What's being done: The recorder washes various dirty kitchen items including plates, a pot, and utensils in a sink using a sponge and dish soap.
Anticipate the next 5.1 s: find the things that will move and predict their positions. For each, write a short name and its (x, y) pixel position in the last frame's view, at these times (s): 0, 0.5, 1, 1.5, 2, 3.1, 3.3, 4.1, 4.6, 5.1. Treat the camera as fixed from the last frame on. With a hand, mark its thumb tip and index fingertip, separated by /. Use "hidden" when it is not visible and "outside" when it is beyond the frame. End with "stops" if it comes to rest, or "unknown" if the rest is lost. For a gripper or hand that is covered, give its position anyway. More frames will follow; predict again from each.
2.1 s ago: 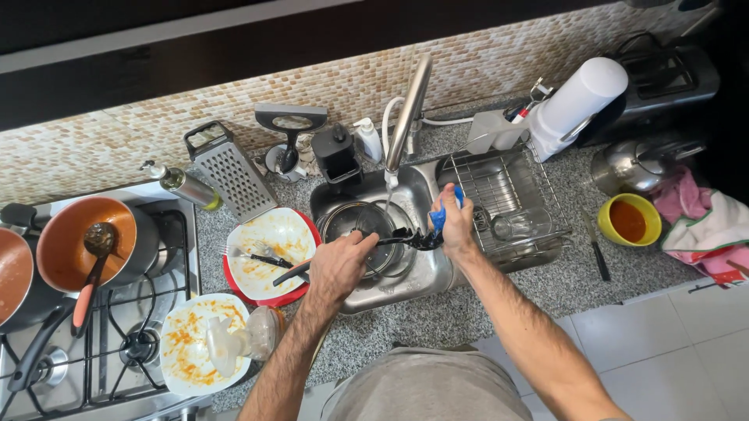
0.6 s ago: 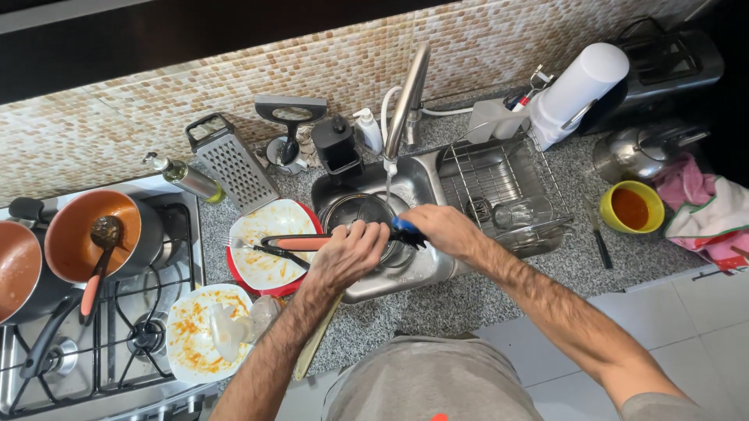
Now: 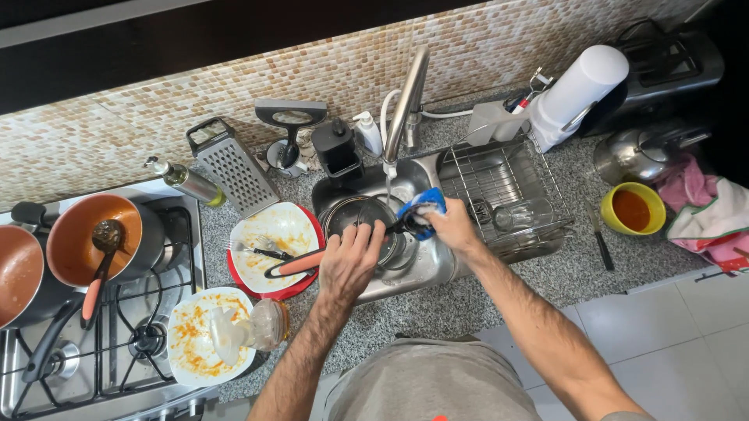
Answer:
black pasta server with orange-trimmed handle: (353, 246) (378, 258) (365, 260) (367, 254) (394, 248) (343, 261) (318, 267) (373, 232) (372, 191) (371, 183)
blue sponge: (423, 213) (408, 207) (406, 226) (418, 214) (404, 208) (351, 243) (298, 257) (268, 218) stops
left hand: (383, 233)/(376, 221) (397, 244)/(384, 237) (385, 259)/(376, 251) (379, 250)/(371, 240) (405, 249)/(395, 255) (354, 263)/(344, 266) (327, 270)/(320, 271) (377, 233)/(376, 224) (325, 169)/(358, 179) (344, 163)/(350, 159)
right hand: (412, 214)/(411, 211) (407, 207)/(415, 202) (419, 217)/(403, 212) (417, 215)/(415, 212) (407, 212)/(404, 208) (386, 216)/(382, 221) (339, 215)/(335, 229) (394, 202)/(378, 209) (396, 200)/(381, 204) (382, 191)/(377, 201)

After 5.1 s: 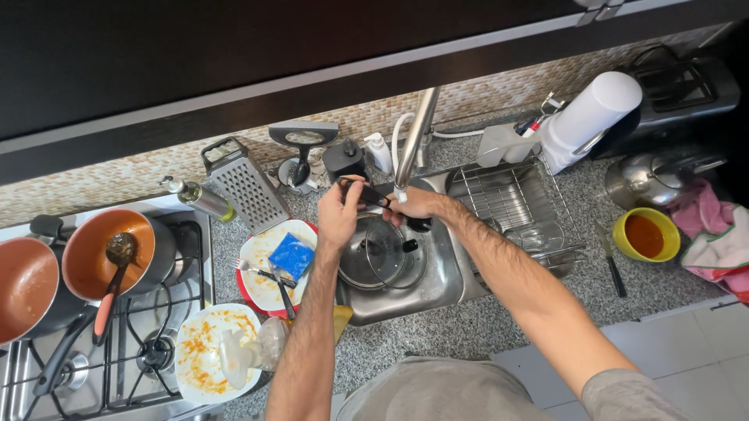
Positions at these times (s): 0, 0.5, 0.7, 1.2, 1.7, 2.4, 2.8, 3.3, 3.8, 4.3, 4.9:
black pasta server with orange-trimmed handle: (384, 202) (359, 199) (358, 198) (344, 202) (344, 205) (347, 222) (342, 210) (352, 206) (414, 228) (569, 129) (526, 115)
left hand: (358, 184)/(364, 180) (311, 177)/(320, 188) (310, 179)/(321, 188) (288, 186)/(301, 194) (283, 194)/(291, 192) (290, 203)/(301, 233) (269, 206)/(282, 233) (281, 194)/(291, 221) (350, 244)/(372, 244) (395, 259)/(426, 281) (384, 295)/(398, 299)
right hand: (394, 210)/(389, 220) (391, 190)/(408, 212) (378, 196)/(394, 209) (397, 192)/(400, 208) (407, 179)/(403, 197) (391, 221)/(393, 220) (387, 209)/(390, 196) (397, 203)/(393, 200) (436, 221)/(435, 216) (535, 141)/(538, 132) (513, 133)/(515, 138)

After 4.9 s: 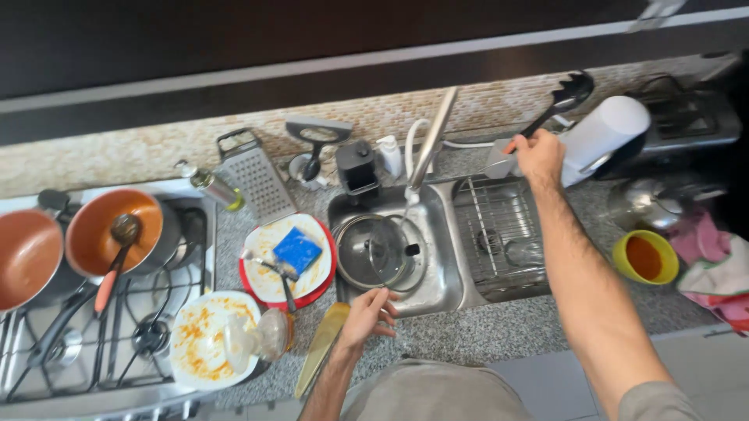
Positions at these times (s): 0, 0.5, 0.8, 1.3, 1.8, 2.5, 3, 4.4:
black pasta server with orange-trimmed handle: (538, 122) (487, 112) stops
blue sponge: (297, 250) (297, 250) (297, 250) (290, 254) (332, 231) (419, 251) (437, 243) (433, 231)
metal fork with black handle: (286, 287) (286, 287) (277, 270) (287, 269) (279, 269) (414, 253) (421, 264) (418, 250)
left hand: (386, 291)/(399, 297) (361, 298)/(362, 299) (291, 276)/(290, 279) (302, 281)/(305, 281) (298, 268)/(294, 273) (409, 261)/(411, 287) (424, 269)/(424, 294) (419, 255)/(418, 284)
right hand: (521, 140)/(523, 146) (466, 196)/(472, 190) (367, 269)/(365, 262) (321, 257)/(286, 239) (347, 230)/(342, 224) (431, 245)/(422, 237) (422, 227)/(428, 236) (418, 222)/(421, 235)

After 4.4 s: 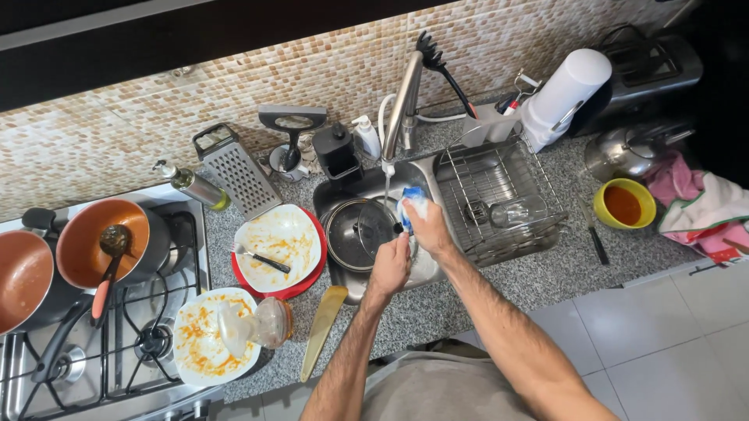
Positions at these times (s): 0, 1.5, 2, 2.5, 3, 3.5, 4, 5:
blue sponge: (410, 206) (434, 204) (407, 209) (407, 217) (406, 224) (433, 222) (427, 210) (412, 206)
metal fork with black handle: (401, 229) (391, 205) (393, 201) (396, 204) (373, 193) (380, 201) (386, 202) (406, 209)
left hand: (405, 235)/(407, 263) (391, 202)/(398, 195) (399, 197)/(410, 196) (397, 200)/(408, 202) (361, 183)/(375, 187) (383, 193)/(387, 188) (390, 192)/(396, 190) (405, 213)/(410, 219)
right hand: (400, 203)/(405, 216) (428, 199)/(430, 205) (399, 222)/(398, 200) (401, 228)/(402, 213) (405, 235)/(405, 215) (426, 234)/(426, 220) (440, 197)/(426, 196) (416, 201)/(411, 200)

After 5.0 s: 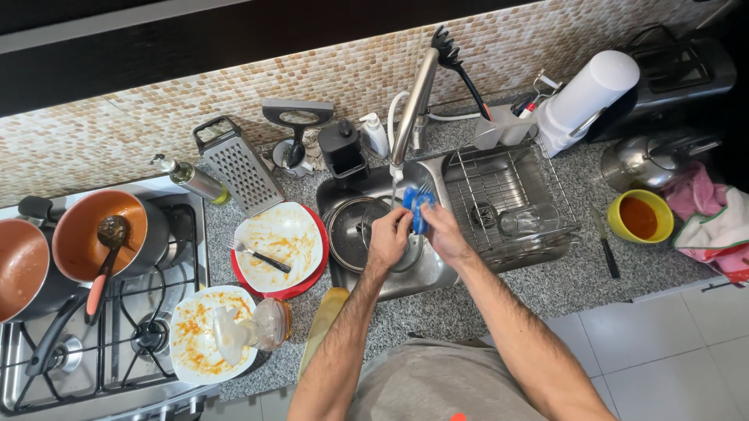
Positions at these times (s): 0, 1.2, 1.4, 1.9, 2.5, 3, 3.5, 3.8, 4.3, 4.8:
blue sponge: (418, 208) (421, 223) (422, 222) (434, 202) (425, 210) (428, 204) (421, 207) (422, 205) (421, 206) (420, 217)
right hand: (422, 203)/(416, 201) (414, 198)/(412, 201) (419, 195)/(419, 203) (428, 183)/(434, 177) (417, 191)/(418, 188) (422, 182)/(420, 180) (414, 188)/(412, 188) (415, 184)/(414, 183) (416, 184)/(414, 182) (414, 194)/(414, 192)

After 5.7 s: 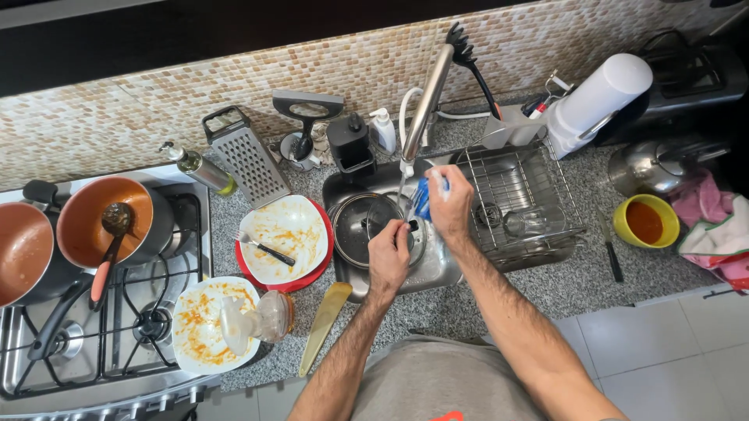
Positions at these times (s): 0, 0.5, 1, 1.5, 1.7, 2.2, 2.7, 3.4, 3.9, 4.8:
blue sponge: (425, 198) (428, 224) (373, 271) (358, 301) (365, 283) (394, 275) (412, 277) (427, 256) (425, 244) (419, 245)
metal fork with black handle: (407, 219) (393, 206) (348, 261) (338, 265) (334, 267) (377, 229) (402, 221) (403, 215) (415, 213) (412, 214)
metal fork with black handle: (268, 249) (268, 249) (268, 249) (262, 245) (280, 213) (425, 219) (442, 210) (438, 230) (455, 209) (455, 215)
left hand: (406, 225)/(410, 230) (395, 208)/(403, 211) (362, 251)/(349, 244) (346, 267)/(339, 271) (351, 261)/(343, 271) (381, 230)/(390, 246) (407, 225)/(415, 242) (398, 209)/(402, 220) (422, 225)/(421, 232) (414, 222)/(413, 233)
right hand: (434, 173)/(428, 177) (423, 199)/(422, 198) (312, 237)/(311, 227) (273, 250)/(279, 246) (301, 220)/(307, 216) (435, 233)/(430, 223) (444, 220)/(440, 212) (417, 247)/(425, 243) (460, 205)/(437, 225) (455, 217)/(452, 220)

